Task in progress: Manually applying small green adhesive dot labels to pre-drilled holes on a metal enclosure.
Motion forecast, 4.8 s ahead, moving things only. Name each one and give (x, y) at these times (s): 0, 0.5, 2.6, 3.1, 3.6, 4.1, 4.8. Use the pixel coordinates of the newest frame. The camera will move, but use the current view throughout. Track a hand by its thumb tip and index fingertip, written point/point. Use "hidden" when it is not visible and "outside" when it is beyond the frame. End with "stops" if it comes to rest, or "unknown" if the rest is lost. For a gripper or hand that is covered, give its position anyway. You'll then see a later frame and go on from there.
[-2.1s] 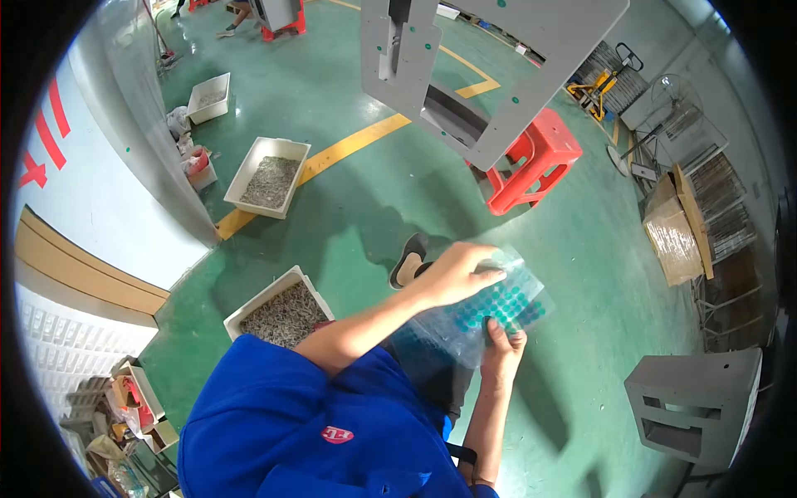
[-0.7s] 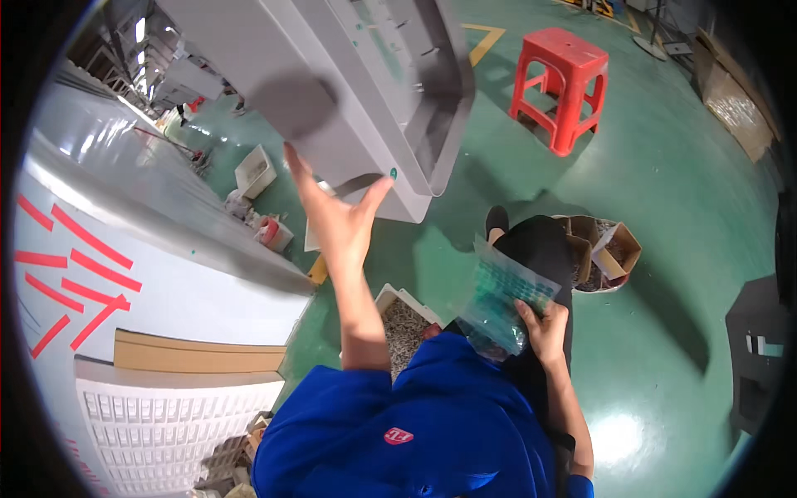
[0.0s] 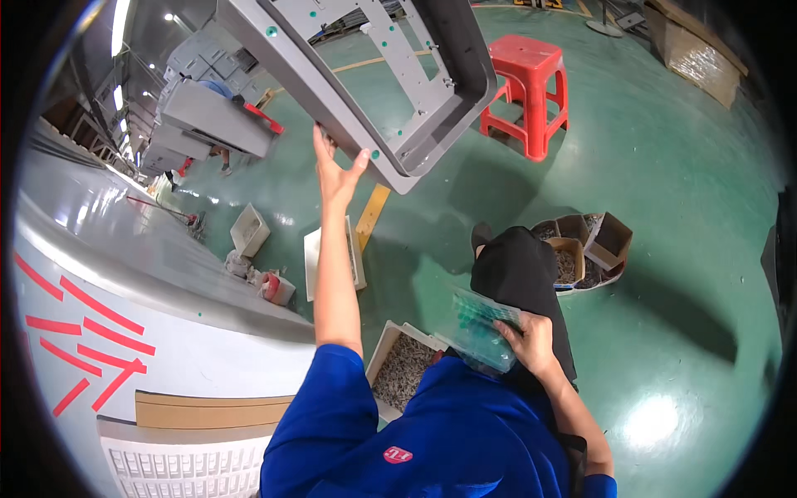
clear sheet of green dot stickers: (481, 329) (480, 330) (469, 332) (470, 344) (514, 318) (468, 293) (455, 325)
gray metal enclosure: (367, 68) (384, 71) (436, 70) (496, 59) (569, 28) (638, 77) (723, 131)
left hand: (368, 152)/(316, 123) (354, 146)/(318, 112) (384, 156)/(355, 109) (440, 171)/(388, 110) (584, 175)/(507, 103) (604, 177)/(553, 94) (618, 239)/(668, 208)
right hand: (499, 325)/(504, 318) (500, 326)/(502, 316) (497, 345)/(493, 325) (495, 340)/(489, 322) (502, 326)/(514, 324) (500, 326)/(514, 322) (497, 332)/(500, 322)

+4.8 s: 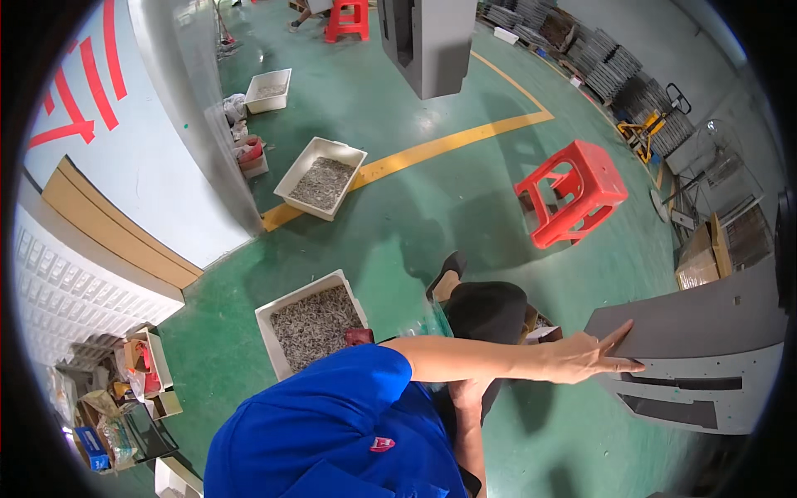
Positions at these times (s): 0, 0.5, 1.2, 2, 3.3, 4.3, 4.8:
clear sheet of green dot stickers: (423, 326) (416, 309) (401, 316) (399, 320) (405, 333) (393, 326) (395, 328)
gray metal enclosure: (697, 355) (684, 325) stops
gray metal enclosure: (427, 40) (427, 40) (427, 40) (427, 40) (427, 40) (518, 53) (487, 58)
left hand: (591, 359)/(639, 366) (559, 357)/(559, 352) (520, 354)/(524, 352) (523, 352)/(528, 350) (555, 221)/(557, 217) (427, 106)/(465, 110) (430, 177)/(466, 151)
right hand: (455, 357)/(460, 349) (441, 336)/(443, 324) (418, 338)/(418, 339) (409, 339)/(414, 336) (404, 337)/(402, 333) stops

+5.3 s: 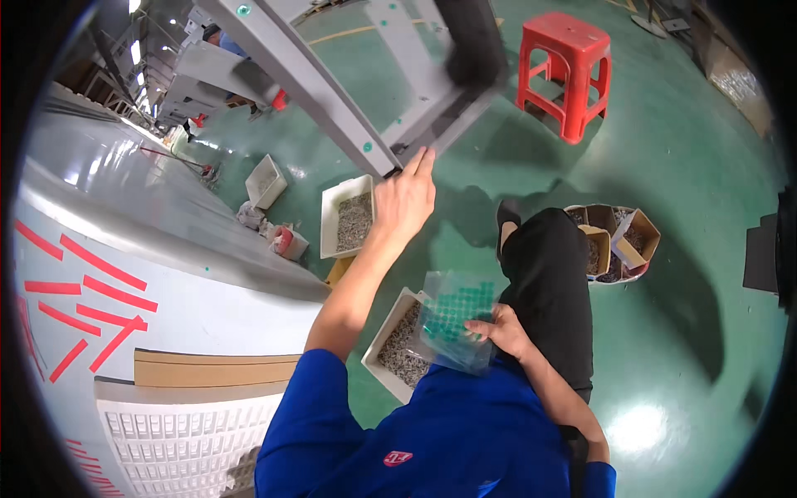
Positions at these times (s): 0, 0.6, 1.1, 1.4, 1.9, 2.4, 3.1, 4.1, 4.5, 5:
clear sheet of green dot stickers: (457, 319) (458, 322) (457, 323) (458, 321) (462, 325) (471, 295) (463, 309) (468, 309) stops
gray metal enclosure: (374, 68) (393, 84) (370, 90) (354, 89) (398, 76) (460, 9) (455, 47) (455, 47) (455, 47) (582, 117)
left hand: (426, 180)/(428, 153) (387, 201)/(390, 172) (391, 196)/(385, 164) (411, 197)/(398, 161) (488, 205)/(472, 161) (618, 246)/(625, 211) (610, 294)/(609, 287) (625, 244)/(604, 197) (616, 220)/(578, 187) (625, 231)/(615, 203)
right hand: (466, 324)/(468, 322) (468, 325)/(472, 325) (469, 325)/(470, 323) (468, 326)/(469, 324) (468, 326)/(469, 321) (503, 319)/(504, 314) (477, 324)/(480, 321) (481, 326)/(485, 322) (482, 328)/(492, 317) (484, 327)/(498, 320)

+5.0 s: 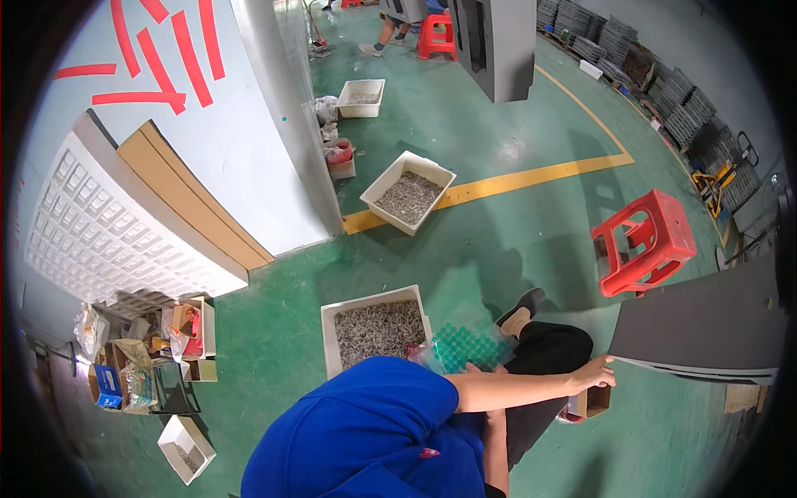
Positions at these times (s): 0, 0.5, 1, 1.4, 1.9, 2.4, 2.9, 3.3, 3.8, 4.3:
gray metal enclosure: (704, 324) (700, 345) (698, 348) (698, 366) hidden hidden hidden hidden hidden hidden
left hand: (610, 385)/(615, 362) (610, 381)/(619, 346) (609, 381)/(616, 347) (611, 375)/(619, 342) (610, 380)/(621, 353) (612, 378)/(622, 356) (613, 381)/(623, 363) stops

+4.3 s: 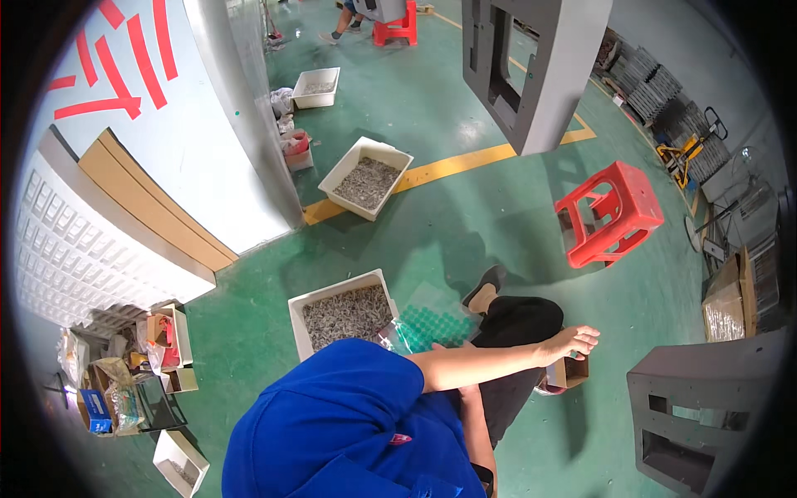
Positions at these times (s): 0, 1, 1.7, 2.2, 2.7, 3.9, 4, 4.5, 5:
gray metal enclosure: (533, 68) (533, 68) (582, 66) (594, 76) (588, 113) (590, 121) (586, 126) (597, 151) (596, 174)
left hand: (589, 350)/(598, 335) (597, 324)/(602, 328) (569, 118)/(555, 136) (573, 133)/(565, 151) (513, 122)/(523, 128) (520, 146)/(476, 95) (516, 142)/(481, 96) (505, 139)/(498, 106) (495, 142)/(492, 116)
right hand: (442, 357)/(447, 340) (443, 356)/(451, 342) (439, 346)/(441, 343) (439, 346)/(441, 345) (435, 346)/(437, 344) (427, 342)/(428, 343) stops

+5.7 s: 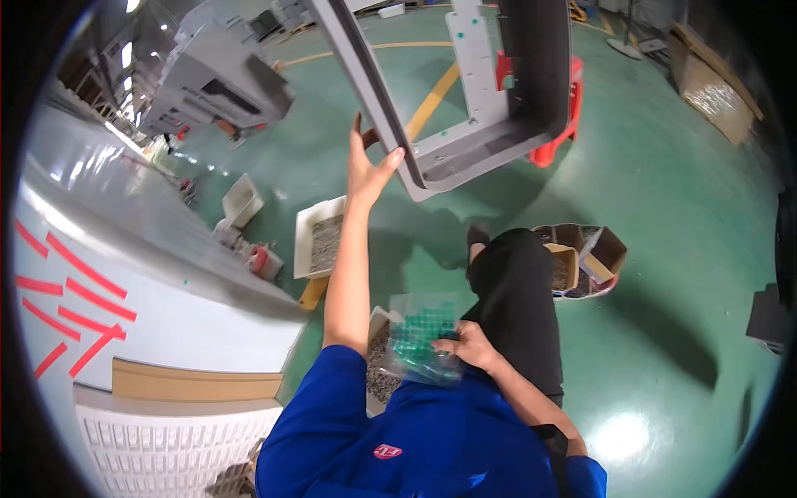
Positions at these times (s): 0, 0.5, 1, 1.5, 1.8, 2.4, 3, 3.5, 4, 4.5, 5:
clear sheet of green dot stickers: (423, 336) (433, 336) (440, 337) (437, 345) (436, 348) (431, 346) (428, 317) (435, 316) (438, 314) (439, 314) (429, 317)
gray metal enclosure: (455, 85) (527, 39) (658, 24) (662, 93) (696, 157) (735, 213) (542, 274) stops
left hand: (403, 151)/(358, 115) (493, 173)/(419, 126) (553, 198)/(507, 132) (559, 171)/(497, 114) (559, 194)/(505, 134) (551, 202)/(520, 149) (570, 251)/(575, 227) (562, 265)/(557, 264) (562, 267)/(557, 261) (570, 271)/(568, 268) outside/(420, 495)
right hand: (434, 343)/(435, 339) (430, 342)/(436, 338) (436, 340)/(436, 333) (437, 343)/(435, 331) (439, 342)/(437, 333) (434, 344)/(431, 327) (450, 344)/(448, 326) (464, 336)/(460, 323) (467, 337)/(464, 322) (468, 334)/(465, 324) (447, 335)/(443, 329)

